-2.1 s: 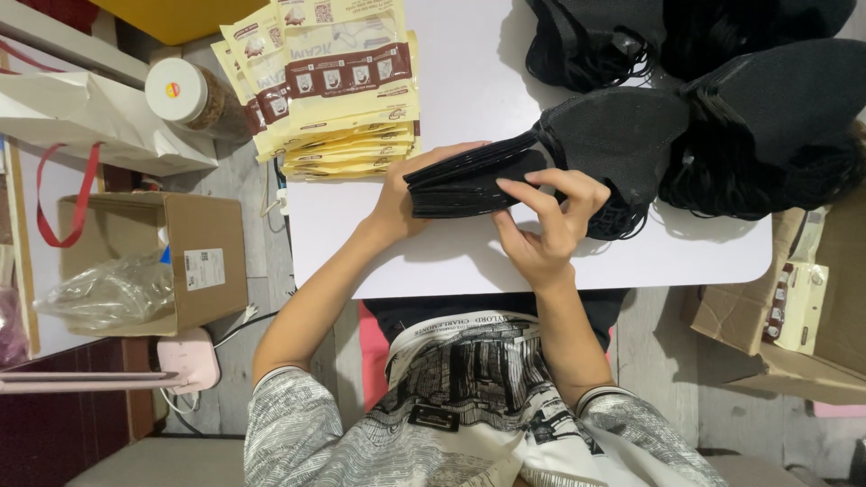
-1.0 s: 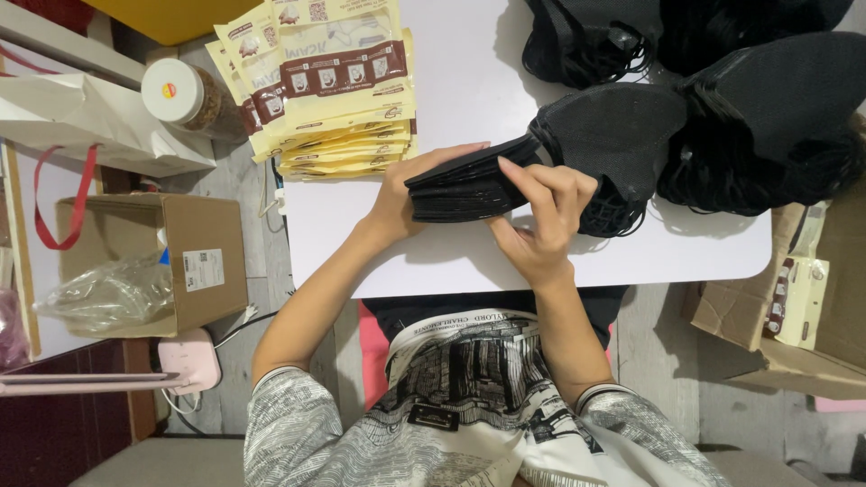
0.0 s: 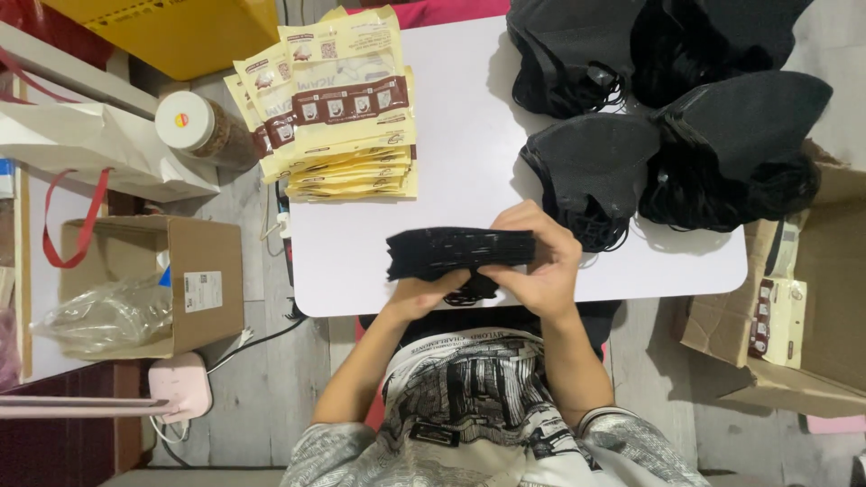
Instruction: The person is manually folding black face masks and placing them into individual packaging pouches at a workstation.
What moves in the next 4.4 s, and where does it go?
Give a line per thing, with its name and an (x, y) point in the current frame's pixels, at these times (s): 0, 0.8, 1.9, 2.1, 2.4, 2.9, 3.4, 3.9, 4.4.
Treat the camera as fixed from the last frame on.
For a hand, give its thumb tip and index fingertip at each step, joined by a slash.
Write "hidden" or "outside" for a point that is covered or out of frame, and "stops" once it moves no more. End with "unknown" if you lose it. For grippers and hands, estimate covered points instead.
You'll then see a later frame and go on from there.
bunch of folded black face masks: (460, 252) (461, 244) (470, 261) (473, 263) (479, 273) (469, 252) (465, 243) (477, 244) (487, 244)
yellow and brown packaging pouch: (348, 88) (348, 88) (348, 88) (348, 88) (348, 88) (348, 88) (348, 88) (339, 81) (328, 83)
left hand: (472, 277)/(460, 255) (485, 263)/(458, 223) (471, 284)/(457, 242) (476, 276)/(459, 251) (503, 297)/(472, 262) (457, 256)/(444, 246) (439, 238)/(438, 231) (338, 140)/(341, 131) (327, 143)/(342, 134)
right hand: (472, 265)/(497, 243) (446, 275)/(474, 193) (471, 277)/(486, 247) (474, 280)/(490, 257) (467, 302)/(457, 244) (461, 273)/(490, 260) (454, 262)/(473, 241) (468, 259)/(484, 246) (478, 257)/(493, 247)

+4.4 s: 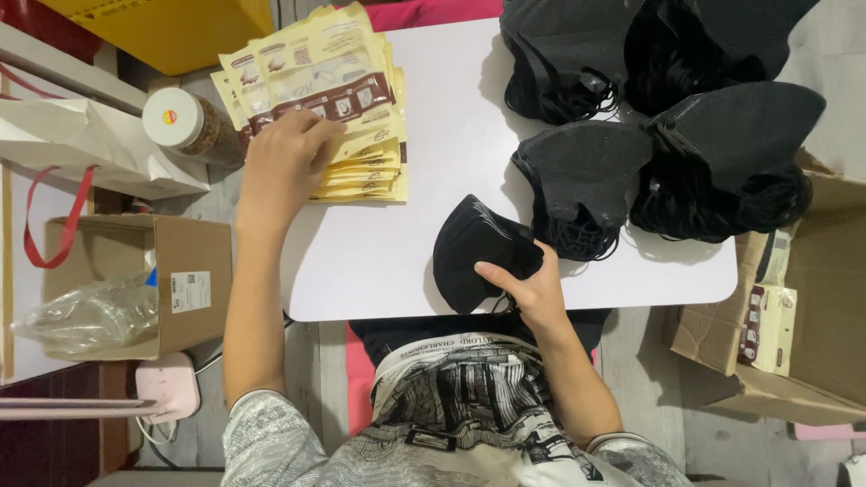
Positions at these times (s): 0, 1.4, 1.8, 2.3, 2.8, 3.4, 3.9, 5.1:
bunch of folded black face masks: (482, 253) (459, 261) (491, 259) (470, 272) (481, 244) (474, 236) (453, 236) (428, 244)
yellow and brown packaging pouch: (322, 87) (448, 147) (455, 147) (427, 214) (439, 207) (458, 214) (442, 220) (427, 242)
left hand: (321, 147)/(336, 137) (409, 211)/(407, 213) (452, 237)/(458, 246) (414, 283)/(402, 201) (490, 272)/(459, 239) (501, 299)/(479, 249) (490, 268)/(467, 237) (444, 267)/(428, 228)
right hand: (472, 265)/(487, 256) (445, 280)/(458, 213) (472, 243)/(493, 220) (466, 298)/(483, 245) (486, 251)/(499, 251) (471, 266)/(487, 241) (459, 264)/(449, 247) (463, 253)/(438, 257)

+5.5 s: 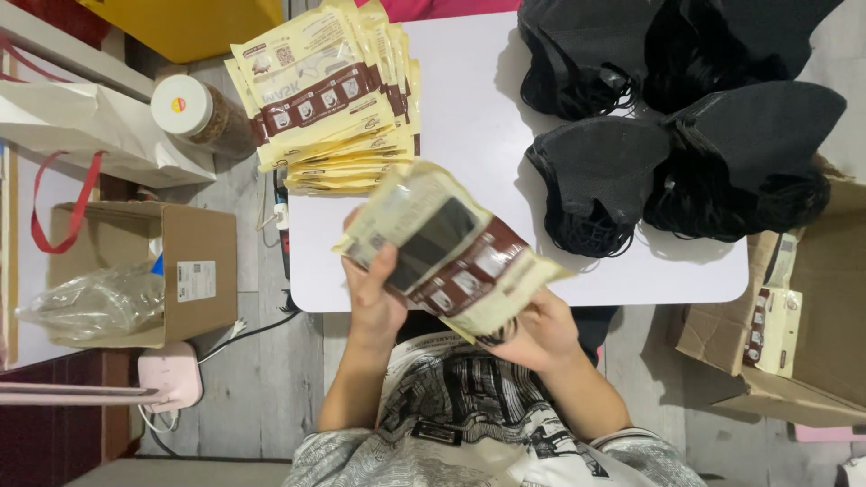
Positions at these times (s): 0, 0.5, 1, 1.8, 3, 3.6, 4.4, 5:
bunch of folded black face masks: (444, 253) (456, 243) (465, 290) (487, 257) (476, 266) hidden hidden hidden
yellow and brown packaging pouch: (447, 253) (411, 221) (446, 265) (449, 251) (460, 254) (455, 258) (496, 283) (498, 337)
left hand: (394, 239)/(368, 198) (362, 223)/(389, 201) (473, 256)/(523, 267) (486, 280)/(496, 266) (497, 299)/(485, 266) (524, 331)/(475, 282) (431, 277)/(388, 247) (491, 347)/(484, 343)
right hand: (511, 283)/(461, 269) (471, 311)/(513, 226) (519, 281)/(498, 266) (527, 252)/(492, 248) (526, 264)/(519, 255) (513, 272)/(505, 266) (558, 275)/(558, 283) (529, 334)/(526, 347)

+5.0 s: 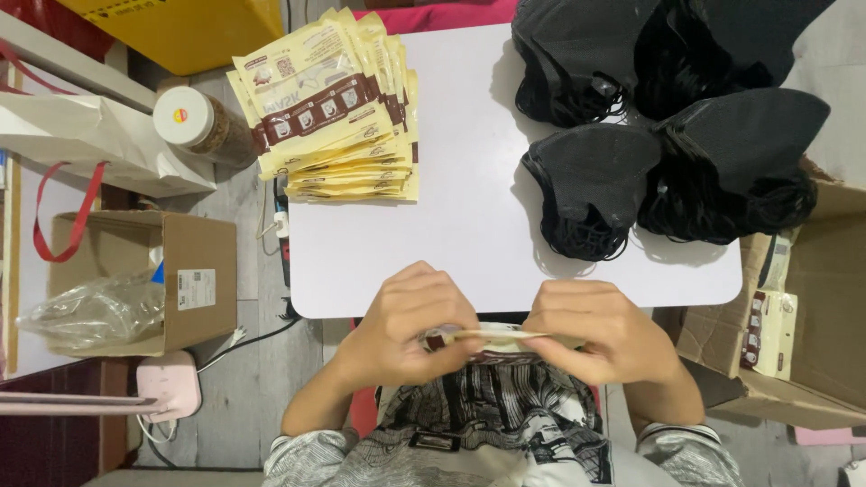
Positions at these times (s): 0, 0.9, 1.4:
yellow and brown packaging pouch: (492, 337) (751, 343) (810, 345)
left hand: (485, 347)/(479, 343) (480, 316)/(502, 308) (500, 291)/(511, 282)

